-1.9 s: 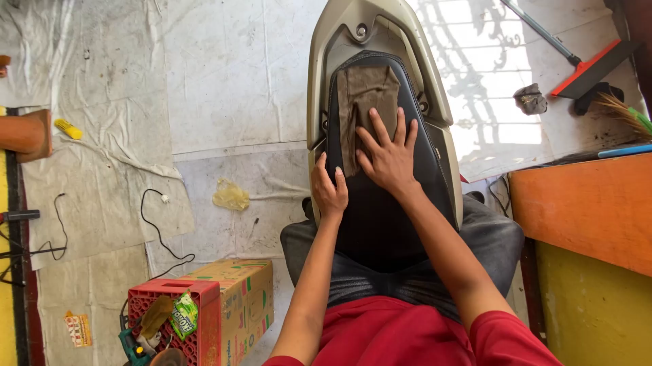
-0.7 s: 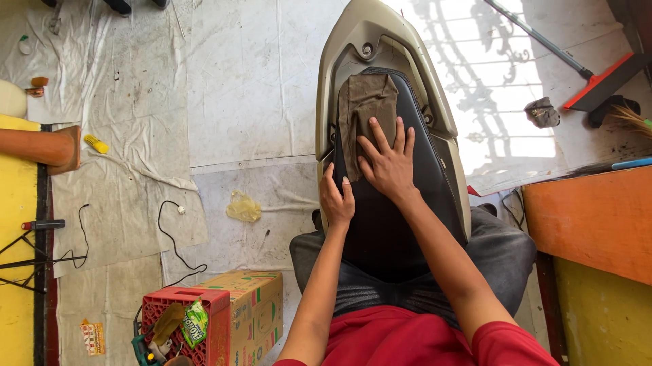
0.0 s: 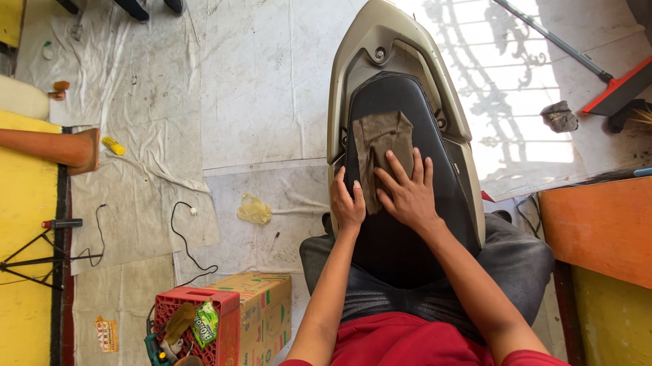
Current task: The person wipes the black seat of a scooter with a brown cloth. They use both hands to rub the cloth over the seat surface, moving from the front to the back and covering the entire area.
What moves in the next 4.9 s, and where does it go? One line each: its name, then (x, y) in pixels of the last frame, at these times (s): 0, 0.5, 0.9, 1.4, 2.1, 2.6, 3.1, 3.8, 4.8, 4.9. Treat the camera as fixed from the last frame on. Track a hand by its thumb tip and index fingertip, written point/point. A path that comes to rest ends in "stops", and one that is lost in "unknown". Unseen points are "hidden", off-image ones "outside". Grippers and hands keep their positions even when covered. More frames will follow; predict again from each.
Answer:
brown cloth: (384, 157) (389, 148) (395, 163) (388, 136) (384, 111) (394, 168) (385, 123) (380, 146) (373, 142) (369, 129)
right hand: (380, 191)/(379, 169) (386, 189)/(385, 168) (388, 199)/(387, 176) (381, 178)/(382, 154) (372, 142)/(374, 117) (390, 209)/(389, 183) (373, 159)/(374, 132) (373, 184)/(373, 157) (365, 181)/(365, 156) (359, 165)/(359, 140)

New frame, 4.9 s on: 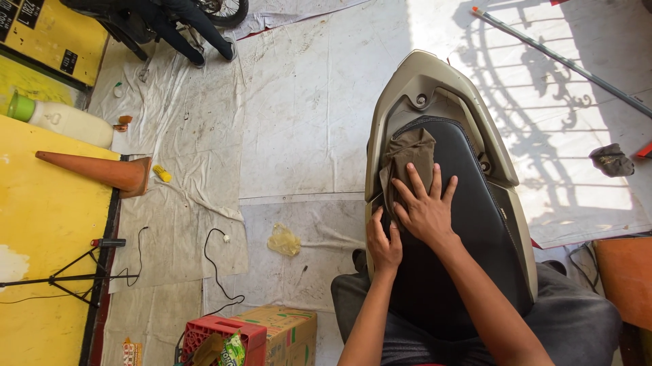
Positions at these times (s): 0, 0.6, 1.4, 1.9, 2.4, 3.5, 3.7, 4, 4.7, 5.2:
brown cloth: (407, 170) (411, 198) (408, 198) (406, 183) (426, 214) (459, 206) (462, 197) (461, 184) (468, 206) (473, 215)
left hand: (393, 221)/(381, 207) (393, 222)/(380, 209) (377, 222)/(373, 209) (386, 219)/(370, 205) stops
right hand: (396, 205)/(397, 180) (407, 252)/(406, 225) (406, 251)/(405, 223) (399, 215)/(399, 191) (425, 266)/(423, 241) (451, 254)/(453, 226) (448, 227)/(452, 201) (448, 217)/(454, 192) (455, 217)/(461, 209) (476, 240)/(473, 221)

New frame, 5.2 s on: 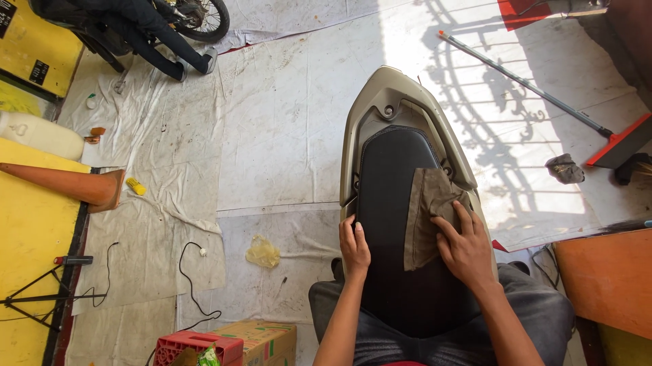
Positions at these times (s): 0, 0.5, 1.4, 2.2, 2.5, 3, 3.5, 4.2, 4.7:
brown cloth: (436, 213) (432, 196) (442, 198) (444, 213) (407, 165) (412, 223) (408, 167) (408, 214) (406, 179)
right hand: (440, 236)/(436, 218) (429, 200)/(428, 183) (435, 200)/(438, 179) (443, 215)/(444, 197) (404, 168)/(400, 151) (411, 242)/(405, 225) (401, 178)/(396, 162) (405, 225)/(399, 210) (399, 194)/(395, 179)

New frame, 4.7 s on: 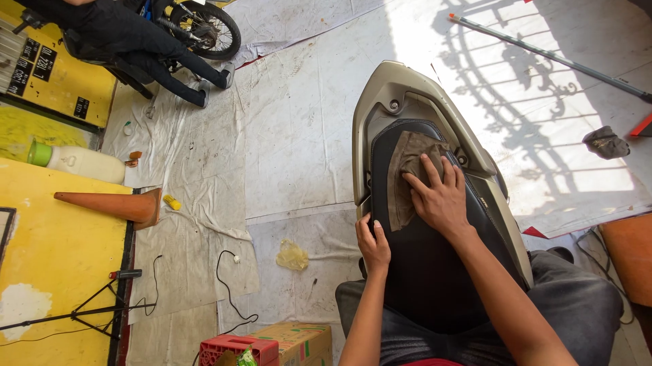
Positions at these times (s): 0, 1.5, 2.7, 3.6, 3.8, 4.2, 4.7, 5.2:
brown cloth: (419, 174) (419, 210) (406, 193) (409, 202) (402, 183) (414, 200) stops
right hand: (413, 190)/(407, 174) (415, 222)/(408, 206) (402, 203)/(395, 188) (407, 212)/(399, 198) (399, 195)/(393, 179) (414, 219)/(407, 203) (411, 209)/(404, 193) (409, 211)/(400, 195)

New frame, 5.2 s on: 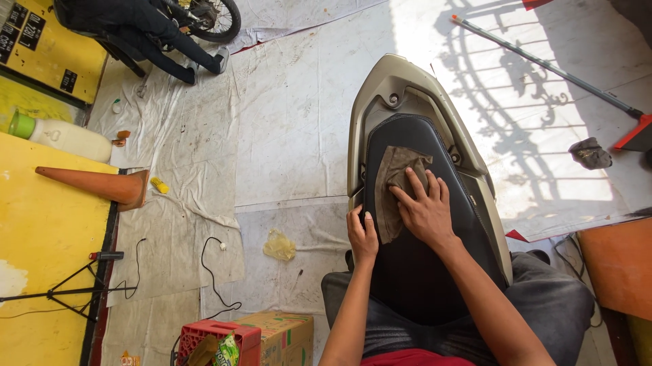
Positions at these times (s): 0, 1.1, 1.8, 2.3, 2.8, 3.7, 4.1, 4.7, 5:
brown cloth: (403, 189) (404, 183) (406, 177) (415, 196) (418, 189) (424, 202) (409, 169) (427, 202) (424, 196)
right hand: (401, 203)/(393, 187) (401, 198)/(395, 181) (398, 189)/(391, 169) (413, 209)/(407, 193) (413, 199)/(407, 182) (421, 216)/(415, 194) (405, 179)/(397, 158) (423, 215)/(417, 194) (419, 205)/(412, 183)

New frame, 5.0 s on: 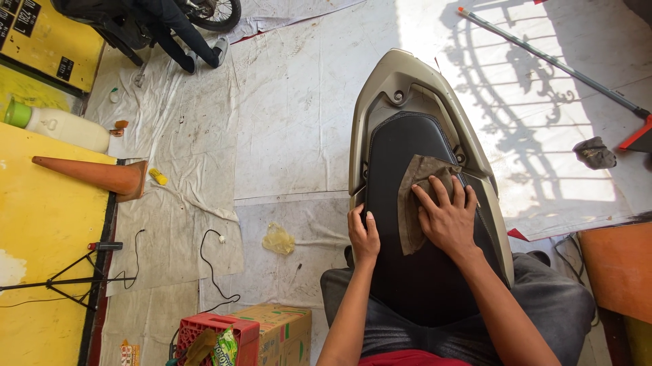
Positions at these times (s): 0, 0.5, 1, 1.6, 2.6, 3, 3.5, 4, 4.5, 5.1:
brown cloth: (427, 199) (411, 166) (432, 207) (406, 161) (414, 180) (405, 165) (428, 203) (411, 167) (416, 179) (424, 185)
right hand: (422, 208)/(416, 186) (404, 177)/(397, 154) (429, 222)/(424, 200) (399, 170)/(392, 146) (409, 189)/(401, 167) (400, 177)/(393, 155) (425, 215)/(418, 194) (406, 175)/(398, 154) (413, 193)/(405, 170) (418, 194)/(412, 173)

